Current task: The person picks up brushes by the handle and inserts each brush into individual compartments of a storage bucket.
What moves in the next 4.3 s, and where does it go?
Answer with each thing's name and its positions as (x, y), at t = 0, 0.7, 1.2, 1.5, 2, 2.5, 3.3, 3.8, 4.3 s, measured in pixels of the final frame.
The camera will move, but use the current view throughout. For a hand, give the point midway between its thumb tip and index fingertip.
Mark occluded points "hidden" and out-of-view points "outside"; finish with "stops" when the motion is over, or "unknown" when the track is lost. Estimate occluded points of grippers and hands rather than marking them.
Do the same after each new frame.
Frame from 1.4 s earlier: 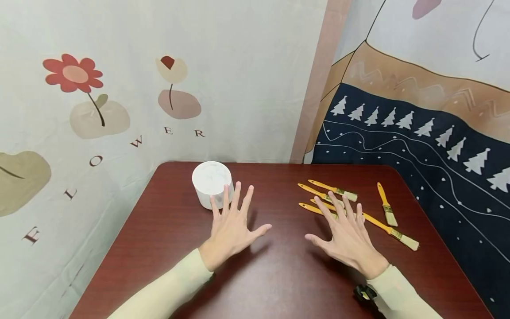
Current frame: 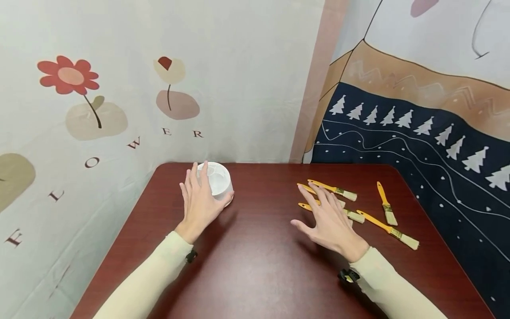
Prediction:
white round compartment bucket: (215, 184) (216, 186) (216, 188) (220, 187) (224, 189) (230, 191) (243, 196) (247, 197) (254, 199)
left hand: (212, 177) (203, 178) (203, 179) (207, 180) (211, 182) (218, 185) (234, 191) (238, 192) (244, 194)
right hand: (288, 205) (277, 202) (272, 199) (269, 198) (261, 194) (252, 194) (247, 198) (251, 199) (257, 201)

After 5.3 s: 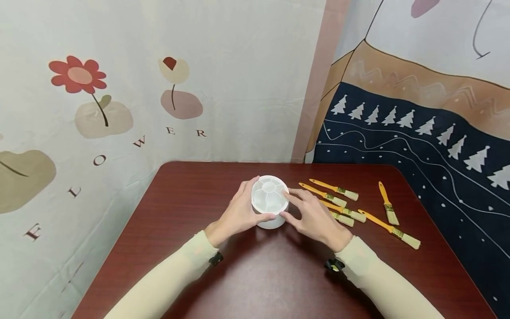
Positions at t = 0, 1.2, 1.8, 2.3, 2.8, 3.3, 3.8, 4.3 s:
yellow-handled paintbrush: (333, 215) (333, 215) (333, 215) (326, 213) (326, 213) (325, 209) (323, 202) (322, 197)
right hand: (275, 205) (317, 210) (324, 216) (326, 218) (325, 217) (322, 212) (321, 202) (317, 197)

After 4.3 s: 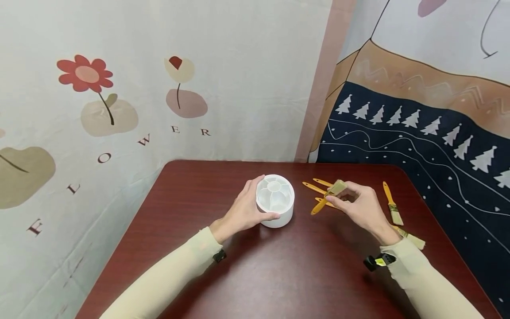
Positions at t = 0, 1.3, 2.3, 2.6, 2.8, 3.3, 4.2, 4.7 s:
yellow-handled paintbrush: (328, 197) (302, 187) (279, 203) (278, 206) (276, 208) (272, 208) (265, 206) (265, 206)
right hand: (322, 197) (297, 191) (275, 206) (273, 210) (271, 211) (273, 211) (298, 204) (319, 200)

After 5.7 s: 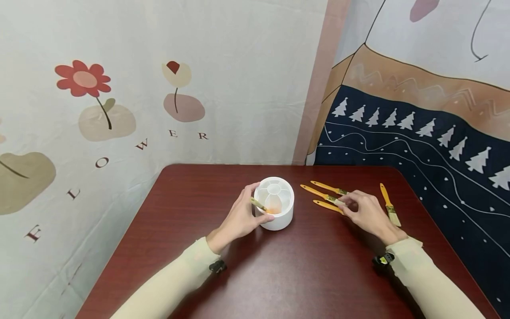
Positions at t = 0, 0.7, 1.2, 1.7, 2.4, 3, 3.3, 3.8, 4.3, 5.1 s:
yellow-handled paintbrush: (339, 209) (337, 210) (338, 210) (342, 212) (343, 218) (338, 213) (330, 207) (324, 201) (322, 192) (306, 195)
right hand: (333, 206) (337, 213) (337, 215) (338, 213) (337, 214) (334, 210) (332, 207) (326, 199) (325, 194) (321, 187)

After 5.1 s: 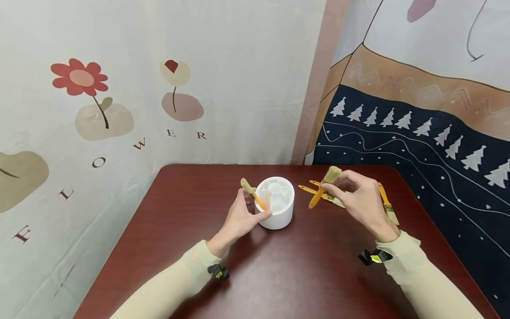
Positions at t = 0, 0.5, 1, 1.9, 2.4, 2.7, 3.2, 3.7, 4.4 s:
yellow-handled paintbrush: (324, 187) (311, 182) (291, 188) (276, 201) (272, 205) (270, 206) (269, 206) (269, 206) (264, 202)
right hand: (320, 186) (307, 184) (287, 190) (272, 202) (268, 206) (267, 208) (265, 212) (271, 211) (288, 205)

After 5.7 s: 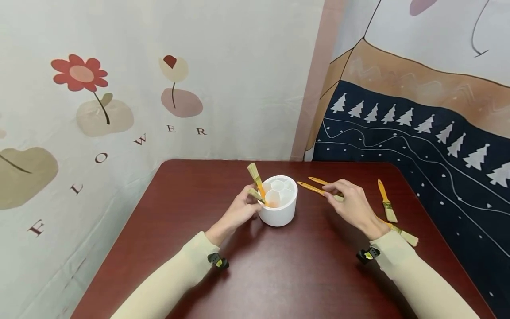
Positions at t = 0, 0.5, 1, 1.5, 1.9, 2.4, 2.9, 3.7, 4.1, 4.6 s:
yellow-handled paintbrush: (321, 192) (321, 192) (321, 192) (324, 188) (320, 187) (318, 188) (318, 189) (318, 186) (322, 184) (322, 181)
left hand: (254, 197) (261, 203) (263, 200) (264, 198) stops

